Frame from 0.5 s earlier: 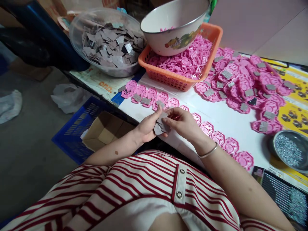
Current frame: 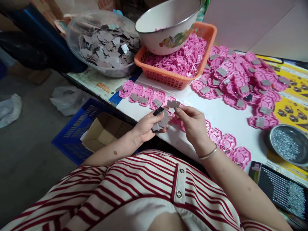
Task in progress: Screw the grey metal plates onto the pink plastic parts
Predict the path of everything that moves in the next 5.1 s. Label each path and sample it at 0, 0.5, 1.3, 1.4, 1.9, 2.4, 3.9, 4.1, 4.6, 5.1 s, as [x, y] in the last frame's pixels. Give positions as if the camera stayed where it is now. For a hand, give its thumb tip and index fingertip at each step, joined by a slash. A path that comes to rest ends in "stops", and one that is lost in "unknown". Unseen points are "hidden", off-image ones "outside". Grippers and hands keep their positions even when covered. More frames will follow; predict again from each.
bunch of grey metal plates: [160, 121] [157, 119] [166, 126] [167, 127] [169, 128] [174, 127] [180, 141] [182, 146] [181, 144] [184, 149]
grey metal plate: [173, 104] [174, 118] hidden hidden hidden hidden [174, 122] stops
grey metal plate: hidden hidden [171, 122] [172, 122] [189, 126] hidden [185, 125] stops
grey metal plate: hidden hidden hidden hidden hidden [180, 127] [197, 135] stops
dark shiny metal plate: [158, 111] [154, 111] [165, 118] [166, 118] [167, 119] [174, 117] [184, 132] [185, 137] [210, 145] [203, 150]
left hand: [168, 113]/[166, 111] [164, 111]/[162, 108] [178, 120]/[174, 121] [179, 118]/[175, 121] [179, 120]/[175, 120] [186, 118]/[183, 118] [194, 139]/[190, 135] [198, 146]/[195, 142] [192, 143]/[188, 138] [198, 151]/[194, 146]
right hand: [175, 107]/[173, 109] [185, 120]/[178, 117] [172, 123]/[175, 121] [175, 121]/[178, 122] [196, 122]/[191, 123] [183, 126]/[184, 129] [208, 134]/[203, 129] [192, 136]/[189, 135] [214, 154]/[208, 152] [206, 145]/[203, 143]

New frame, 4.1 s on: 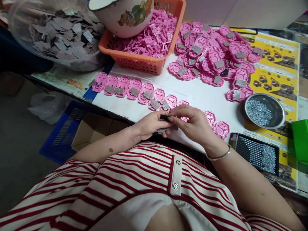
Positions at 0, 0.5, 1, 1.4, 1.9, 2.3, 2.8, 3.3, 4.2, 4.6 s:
bunch of grey metal plates: [162, 127] [162, 126] [165, 130] [166, 129] [167, 127] [167, 127] [169, 128] [167, 130] [169, 139] [167, 138]
dark shiny metal plate: [165, 117] [191, 123] [182, 127] [182, 117] [189, 124] [189, 124] stops
grey metal plate: hidden hidden hidden hidden [175, 125] [179, 123] [180, 127] [203, 128] [202, 130] [202, 131]
grey metal plate: hidden hidden hidden hidden hidden hidden hidden hidden [184, 131] [222, 133]
left hand: [177, 124]/[175, 121] [172, 123]/[169, 119] [179, 129]/[175, 125] [176, 124]/[175, 121] [176, 121]/[170, 119] [179, 121]/[176, 119] [180, 125]/[178, 120] [181, 128]/[178, 123] [189, 134]/[179, 132] [186, 133]/[175, 131]
right hand: [169, 115]/[167, 115] [195, 130]/[190, 129] [183, 120]/[183, 121] [183, 117]/[183, 117] [194, 118]/[194, 117] [182, 123]/[182, 125] [182, 136]/[180, 132] [205, 126]/[205, 125] [185, 126]/[186, 130] [224, 131]/[219, 130]

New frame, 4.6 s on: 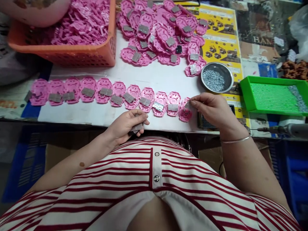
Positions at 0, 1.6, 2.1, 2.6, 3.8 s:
electric screwdriver: [291, 130] hidden hidden outside [300, 105]
grey metal plate: [189, 105] [186, 116] [186, 116] [186, 120] [191, 120]

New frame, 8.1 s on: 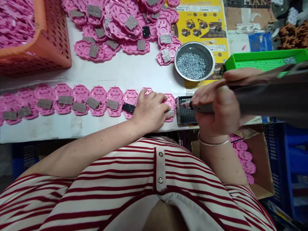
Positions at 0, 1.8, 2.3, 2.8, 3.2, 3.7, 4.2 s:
electric screwdriver: hidden [263, 125] [254, 120] [257, 124] [251, 116] [240, 108] [243, 117]
left hand: [169, 113]/[168, 111] [176, 115]/[175, 117] [174, 116]/[174, 118] [172, 116]/[170, 117] [168, 116]/[166, 118] [166, 113]/[168, 116] [172, 114]/[173, 115]

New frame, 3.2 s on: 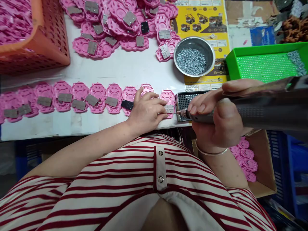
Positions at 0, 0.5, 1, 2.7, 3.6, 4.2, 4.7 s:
electric screwdriver: [253, 108] [241, 100] [244, 107] hidden [241, 108] [234, 100] [236, 102]
left hand: [168, 113]/[166, 115] [166, 110]/[168, 114] [172, 111]/[173, 112] [169, 110]/[168, 111] [171, 113]/[170, 114] [167, 109]/[168, 113] [168, 111]/[167, 113]
right hand: [215, 111]/[212, 101] [195, 102]/[197, 82] [233, 95]/[241, 77] unknown

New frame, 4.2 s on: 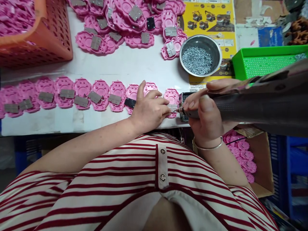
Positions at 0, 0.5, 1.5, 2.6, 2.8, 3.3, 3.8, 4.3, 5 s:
electric screwdriver: [245, 103] [249, 105] [258, 111] [239, 104] [238, 104] [239, 105] hidden hidden [276, 81]
left hand: [171, 109]/[171, 113] [171, 111]/[170, 113] [173, 112]/[172, 115] [171, 114]/[170, 105] [171, 114]/[170, 105] [172, 114]/[171, 105] [169, 111]/[170, 105] [171, 116]/[171, 106] [170, 118]/[170, 107]

